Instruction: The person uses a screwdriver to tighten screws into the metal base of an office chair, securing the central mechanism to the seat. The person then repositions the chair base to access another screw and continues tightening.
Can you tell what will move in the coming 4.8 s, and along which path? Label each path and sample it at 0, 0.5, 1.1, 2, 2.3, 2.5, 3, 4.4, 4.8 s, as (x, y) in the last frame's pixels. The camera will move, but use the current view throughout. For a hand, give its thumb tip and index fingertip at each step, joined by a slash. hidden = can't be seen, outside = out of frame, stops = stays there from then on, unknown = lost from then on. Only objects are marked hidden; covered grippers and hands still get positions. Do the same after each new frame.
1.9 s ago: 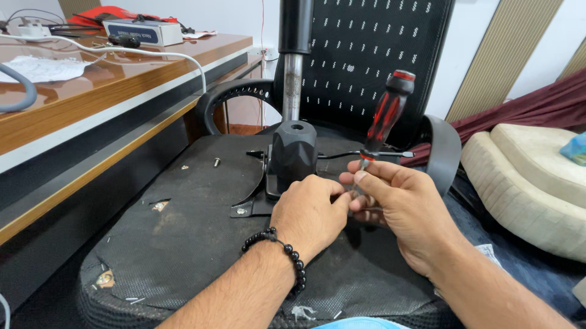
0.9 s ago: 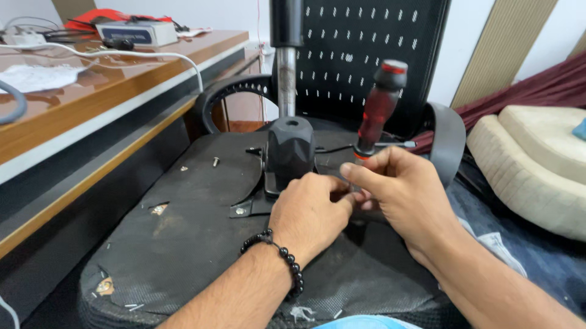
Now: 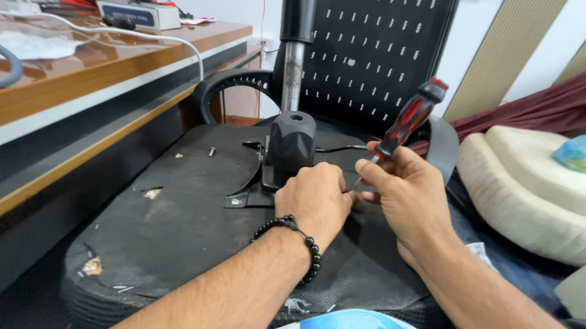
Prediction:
red and black screwdriver: (393, 141) (388, 141) (361, 136) (384, 148) (385, 150) (385, 158) (382, 142) (395, 154) (406, 162)
left hand: (354, 199)/(341, 198) (350, 189)/(347, 190) (350, 195)/(338, 189) (358, 198)/(347, 196) (361, 193)/(349, 199) (358, 199)/(349, 201) (346, 195)/(343, 195) (342, 200)/(342, 206) (342, 200)/(346, 202)
right hand: (361, 164)/(367, 149) (358, 166)/(368, 153) (353, 163)/(369, 143) (364, 157)/(357, 143) (365, 159)/(356, 158) (353, 157)/(371, 165) (363, 147)/(360, 155) (367, 154)/(363, 167) (378, 157)/(370, 170)

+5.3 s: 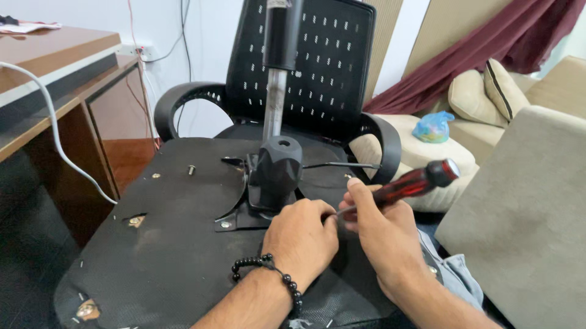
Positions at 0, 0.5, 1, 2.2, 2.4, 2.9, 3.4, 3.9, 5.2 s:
red and black screwdriver: (385, 196) (385, 196) (349, 155) (364, 177) (366, 179) (367, 186) (368, 186) (369, 171) (350, 156)
left hand: (335, 217)/(333, 218) (335, 215)/(333, 212) (336, 209)/(326, 212) (339, 218)/(335, 208) (338, 219)/(337, 207) (338, 218)/(335, 212) (338, 223)/(333, 219) (318, 210)/(315, 200) (333, 211)/(325, 205)
right hand: (356, 182)/(346, 202) (340, 188)/(337, 208) (321, 156)/(319, 183) (330, 174)/(321, 202) (326, 174)/(319, 202) (323, 180)/(319, 203) (322, 187)/(322, 208) (346, 160)/(337, 168) (381, 107)/(345, 118)

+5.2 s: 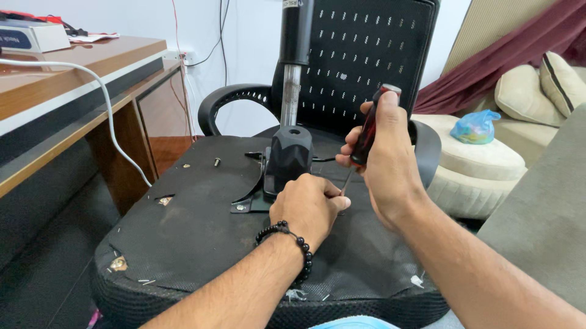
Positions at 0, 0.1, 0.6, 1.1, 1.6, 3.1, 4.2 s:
red and black screwdriver: (363, 148) (361, 151) (365, 140) (377, 146) (345, 144) (362, 139) (362, 146)
left hand: (347, 203)/(340, 198) (346, 205)/(339, 199) (343, 202)/(336, 194) (343, 200)/(341, 192) (337, 195)/(330, 198) stops
right hand: (391, 97)/(359, 111) (390, 96)/(360, 112) (362, 127)/(341, 148) (361, 147)/(351, 158) (331, 165)/(322, 178) (346, 174)/(333, 180) (337, 173)/(328, 189)

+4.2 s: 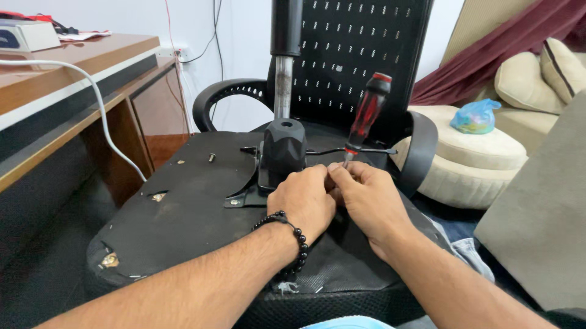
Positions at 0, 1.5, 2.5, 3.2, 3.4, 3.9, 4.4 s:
red and black screwdriver: (357, 137) (371, 139) (361, 130) (346, 131) (349, 131) (373, 136) (349, 138)
right hand: (332, 165)/(324, 181) (348, 149)/(374, 144) (361, 141)/(355, 145) (350, 138)/(335, 141) (346, 141)/(345, 145) (354, 133)/(350, 146) (335, 145)/(347, 145)

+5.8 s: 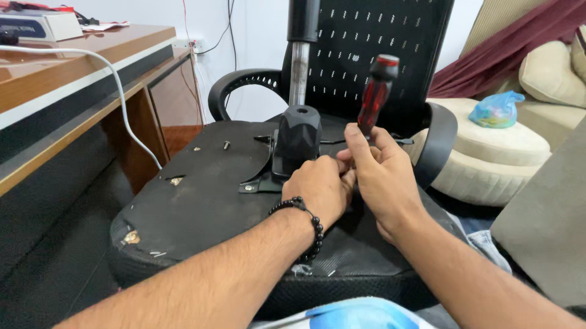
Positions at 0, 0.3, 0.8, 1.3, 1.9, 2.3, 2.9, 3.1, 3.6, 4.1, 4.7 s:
red and black screwdriver: (365, 124) (387, 130) (367, 126) (363, 124) (364, 129) (339, 126) (363, 123) (372, 123) (380, 128) (381, 127) (376, 129)
left hand: (356, 173)/(346, 177) (359, 177)/(346, 186) (358, 174)/(344, 186) (358, 168)/(339, 186) (351, 174)/(347, 178) (348, 169)/(342, 181) (351, 181)/(347, 180) (354, 182)/(348, 178) (349, 183)/(347, 181) (355, 181)/(350, 180) (348, 178)/(347, 183)
right hand: (350, 132)/(343, 143) (377, 138)/(366, 130) (356, 136)/(361, 137) (359, 134)/(359, 127) (370, 134)/(357, 130) (369, 135)/(363, 121) (348, 129)/(365, 132) (356, 129)/(362, 132) (375, 135)/(363, 139) (366, 133)/(369, 141) (358, 142)/(371, 139)

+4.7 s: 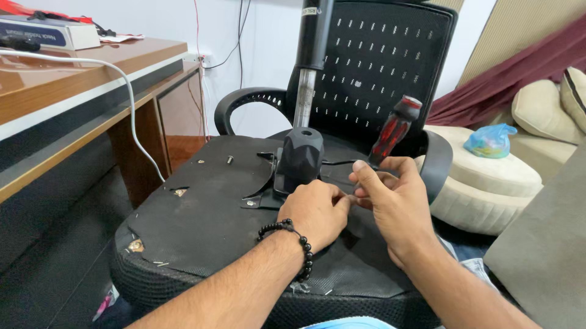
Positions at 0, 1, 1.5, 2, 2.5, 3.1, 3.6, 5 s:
red and black screwdriver: (379, 154) (392, 157) (390, 160) (377, 159) (361, 154) (388, 160) (370, 150) (405, 177)
right hand: (361, 165)/(373, 163) (376, 162)/(381, 164) (367, 163)/(384, 168) (361, 177)/(361, 161) (348, 179)/(344, 184) (364, 175)/(363, 178) (356, 176)/(349, 178) (393, 163)/(386, 186)

